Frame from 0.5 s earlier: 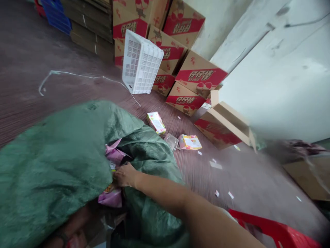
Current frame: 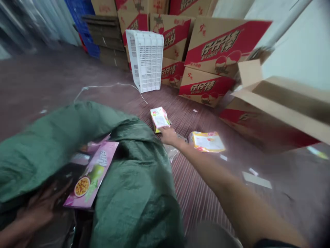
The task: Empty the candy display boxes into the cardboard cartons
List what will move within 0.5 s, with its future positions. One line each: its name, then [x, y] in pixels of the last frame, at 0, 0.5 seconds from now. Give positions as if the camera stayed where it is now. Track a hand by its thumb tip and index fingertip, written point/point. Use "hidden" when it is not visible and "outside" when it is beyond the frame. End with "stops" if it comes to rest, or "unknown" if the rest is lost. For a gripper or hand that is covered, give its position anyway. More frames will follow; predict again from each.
green woven sack: [92, 179] [108, 196]
pink passion fruit display box with clear tray: [94, 174] [104, 166]
right hand: [158, 137]/[156, 131] [182, 140]/[178, 138]

